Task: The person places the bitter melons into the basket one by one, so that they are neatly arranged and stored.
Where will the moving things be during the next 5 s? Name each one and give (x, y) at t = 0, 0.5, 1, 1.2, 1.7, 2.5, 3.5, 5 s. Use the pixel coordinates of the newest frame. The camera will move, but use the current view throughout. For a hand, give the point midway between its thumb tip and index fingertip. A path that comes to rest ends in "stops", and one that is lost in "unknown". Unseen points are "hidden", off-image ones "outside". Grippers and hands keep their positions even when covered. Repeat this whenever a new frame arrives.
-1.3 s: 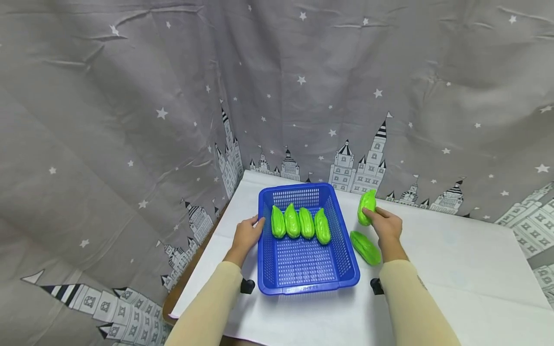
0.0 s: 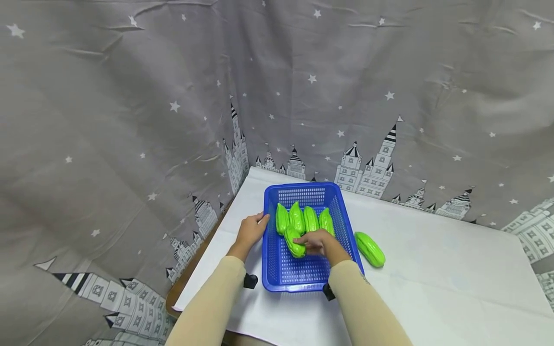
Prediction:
green bitter melon: (294, 241) (284, 253) (285, 257) stops
green bitter melon: (370, 249) (370, 249) (370, 249) (370, 249) (370, 249) (370, 249) hidden (303, 250)
right hand: (287, 241) (278, 253) (279, 256) (282, 250) (308, 206) (374, 224) unknown

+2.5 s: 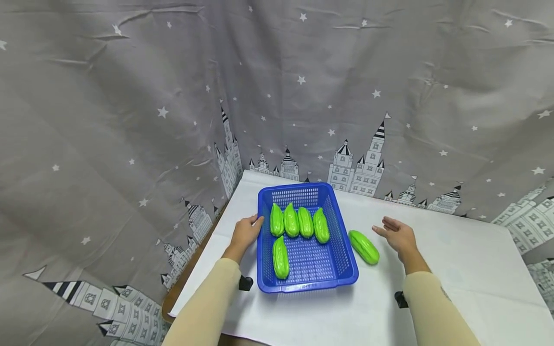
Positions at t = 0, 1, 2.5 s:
green bitter melon: (364, 247) hidden (298, 250)

